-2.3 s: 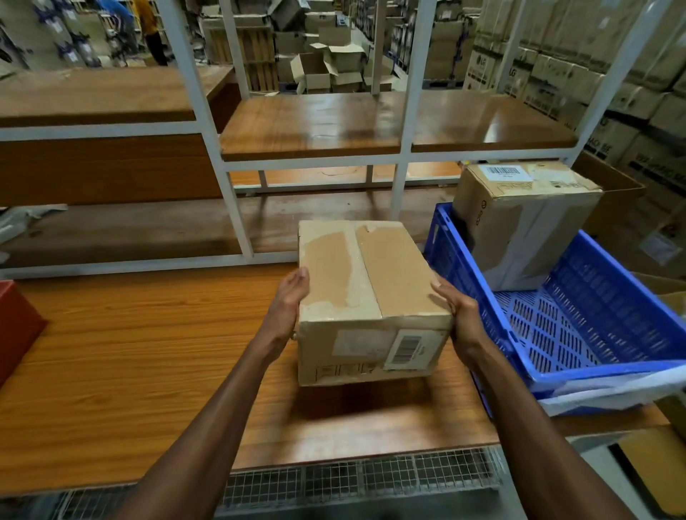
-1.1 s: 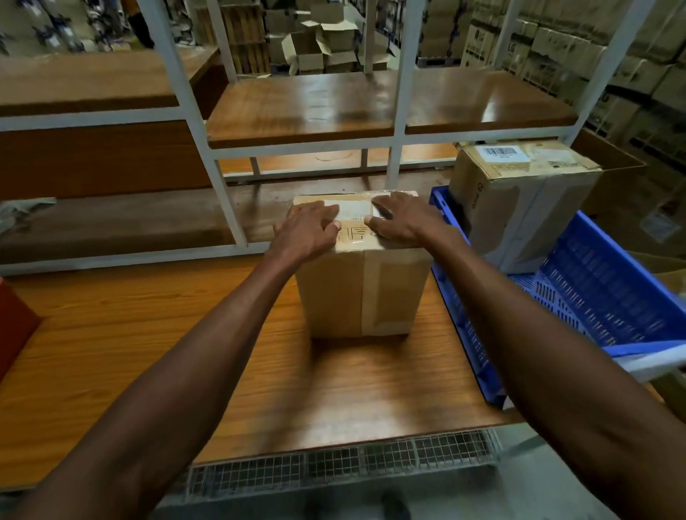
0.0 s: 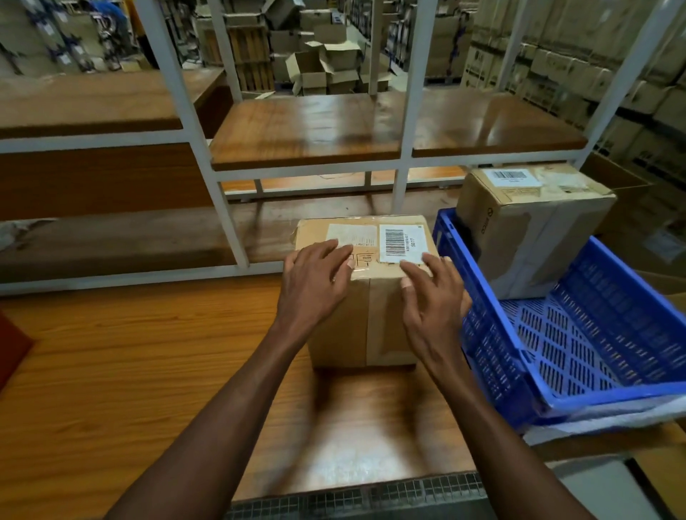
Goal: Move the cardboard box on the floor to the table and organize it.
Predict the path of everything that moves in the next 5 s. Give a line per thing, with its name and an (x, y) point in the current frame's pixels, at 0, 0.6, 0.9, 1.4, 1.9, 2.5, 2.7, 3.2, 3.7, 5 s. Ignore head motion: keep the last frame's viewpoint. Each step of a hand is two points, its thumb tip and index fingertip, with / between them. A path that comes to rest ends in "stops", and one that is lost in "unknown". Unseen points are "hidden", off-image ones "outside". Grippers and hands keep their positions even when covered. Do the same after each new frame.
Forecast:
taped cardboard box with barcode label: (366, 289) (366, 285) (359, 293) (352, 297) (356, 306) (357, 301) (356, 301) (377, 319) (416, 351) outside
left hand: (348, 261)/(348, 243) (371, 295)/(323, 295) (339, 274)/(302, 271) (316, 253)/(329, 262) (314, 237)/(325, 233) (267, 284)/(281, 284) (290, 316)/(308, 314) (310, 338)/(349, 334) (312, 351)/(346, 343) outside
right hand: (408, 282)/(404, 263) (420, 213)/(406, 235) (428, 234)/(405, 257) (422, 255)/(417, 261) (410, 282)/(417, 264) (434, 282)/(422, 276) (422, 279)/(399, 281) (447, 291)/(418, 292) (524, 323)/(476, 326) unknown

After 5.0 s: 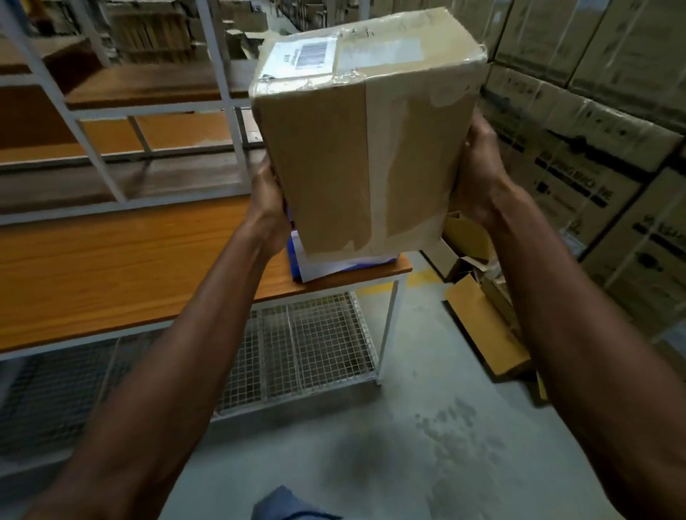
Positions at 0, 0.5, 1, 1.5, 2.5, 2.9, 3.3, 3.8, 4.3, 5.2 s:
taped cardboard box with barcode label: (367, 137) (345, 107) (332, 142) (331, 175) (333, 182) (330, 181) (332, 180) stops
left hand: (284, 157)/(317, 175) (278, 106)/(311, 115) (280, 125)/(304, 132) (281, 139)/(304, 147) (291, 139)/(304, 144) (290, 140)/(304, 144) (286, 134)/(304, 141) (291, 139)/(284, 141) (301, 158)/(302, 151) (373, 466)/(373, 495)
right hand: (469, 100)/(416, 119) (426, 77)/(390, 93) (385, 111)/(361, 124) (381, 143)/(360, 155) (377, 143)/(357, 150) (375, 148)/(356, 153) (378, 141)/(358, 149) (396, 137)/(387, 143) (421, 176)/(407, 174) outside

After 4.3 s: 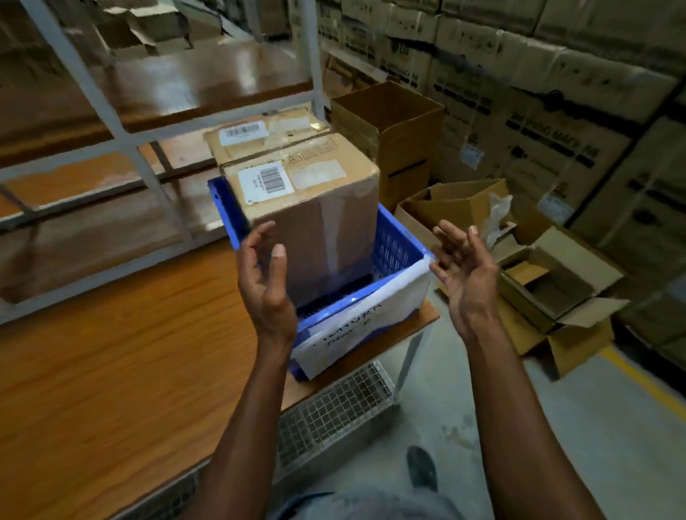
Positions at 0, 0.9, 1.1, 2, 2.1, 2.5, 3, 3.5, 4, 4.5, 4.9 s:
left hand: (279, 247)/(275, 227) outside outside outside outside outside outside outside outside outside outside
right hand: (469, 229)/(439, 224) outside outside outside outside outside outside outside outside outside outside

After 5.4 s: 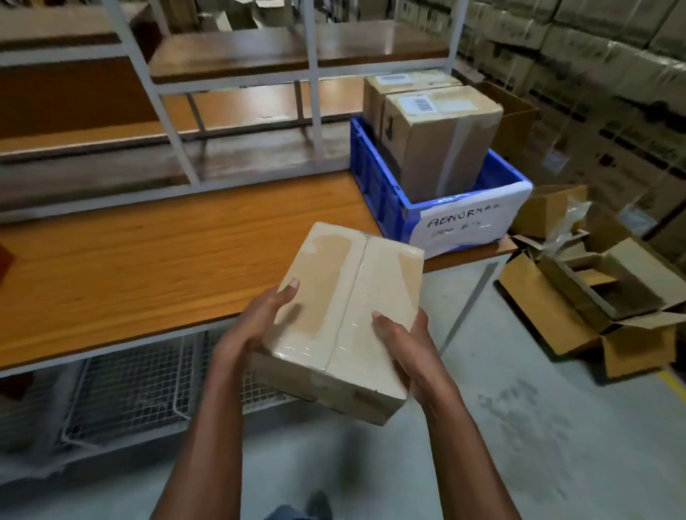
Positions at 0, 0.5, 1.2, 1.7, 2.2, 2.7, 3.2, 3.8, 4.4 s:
taped cardboard box with PICO logo: (343, 319) (297, 257) (288, 204) (277, 194) (287, 201) (282, 205) (284, 203) (282, 194) (278, 191)
left hand: (298, 274)/(303, 284) (269, 244)/(259, 235) (268, 201)/(234, 188) (258, 185)/(245, 160) (265, 180)/(261, 158) (259, 182)/(252, 166) (251, 189)/(255, 167) (260, 199)/(261, 171) (272, 200)/(268, 189)
right hand: (373, 314)/(393, 297) (321, 249)/(350, 235) (302, 191)/(331, 182) (268, 199)/(280, 217) (291, 187)/(312, 168) (293, 178)/(295, 162) (301, 166)/(296, 163) (292, 189)/(289, 156) (295, 214)/(282, 182)

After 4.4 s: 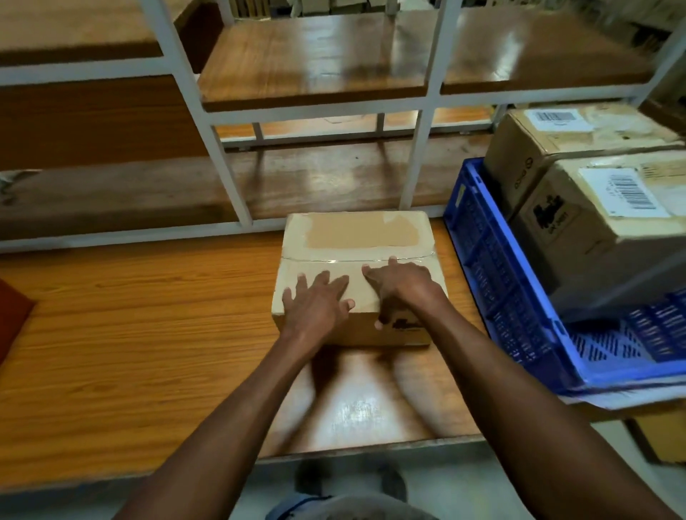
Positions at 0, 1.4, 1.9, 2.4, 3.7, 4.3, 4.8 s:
taped cardboard box with PICO logo: (359, 279) (370, 261) (373, 262) (372, 263) (372, 262) (372, 289) (368, 292)
left hand: (352, 301)/(346, 276) (341, 236)/(323, 204) (352, 240)/(350, 210) (365, 251)/(355, 219) (336, 278)/(331, 238) (361, 269)/(332, 220) (357, 256)/(339, 226)
right hand: (382, 327)/(365, 263) (392, 247)/(410, 201) (392, 248)/(402, 219) (394, 253)/(396, 213) (415, 282)/(451, 242) (409, 240)/(439, 211) (383, 273)/(393, 247)

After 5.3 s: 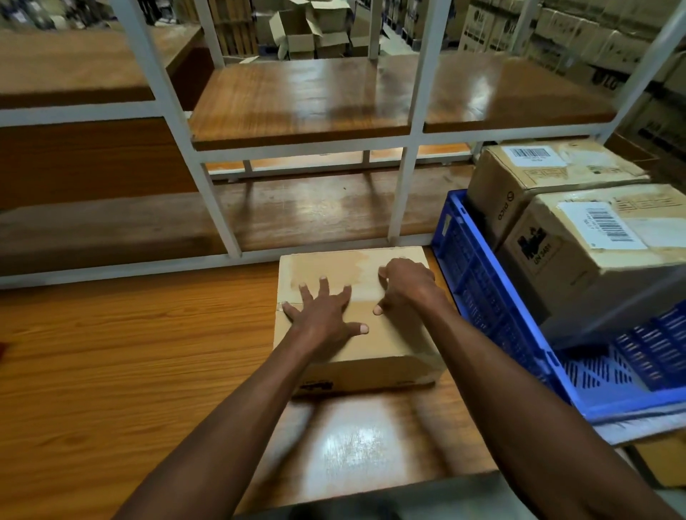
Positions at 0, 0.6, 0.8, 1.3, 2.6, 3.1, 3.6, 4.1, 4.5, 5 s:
taped cardboard box with PICO logo: (359, 321) (356, 315) (355, 315) (356, 314) (358, 298) (356, 292) (355, 290) (356, 292) (356, 295) (362, 342)
left hand: (365, 328)/(349, 283) (362, 323)/(348, 285) (362, 327)/(350, 292) (365, 364)/(357, 303) (351, 313)/(317, 249) (345, 269)/(331, 250) (361, 304)/(342, 266) (333, 320)/(333, 271) (313, 317)/(294, 271) (348, 326)/(316, 280)
right hand: (373, 312)/(386, 281) (365, 337)/(369, 279) (367, 338)/(371, 282) (380, 358)/(376, 294) (384, 296)/(401, 239) (371, 275)/(375, 235) (374, 279)/(379, 244) (388, 305)/(406, 263) (417, 293)/(442, 259) (383, 296)/(395, 275)

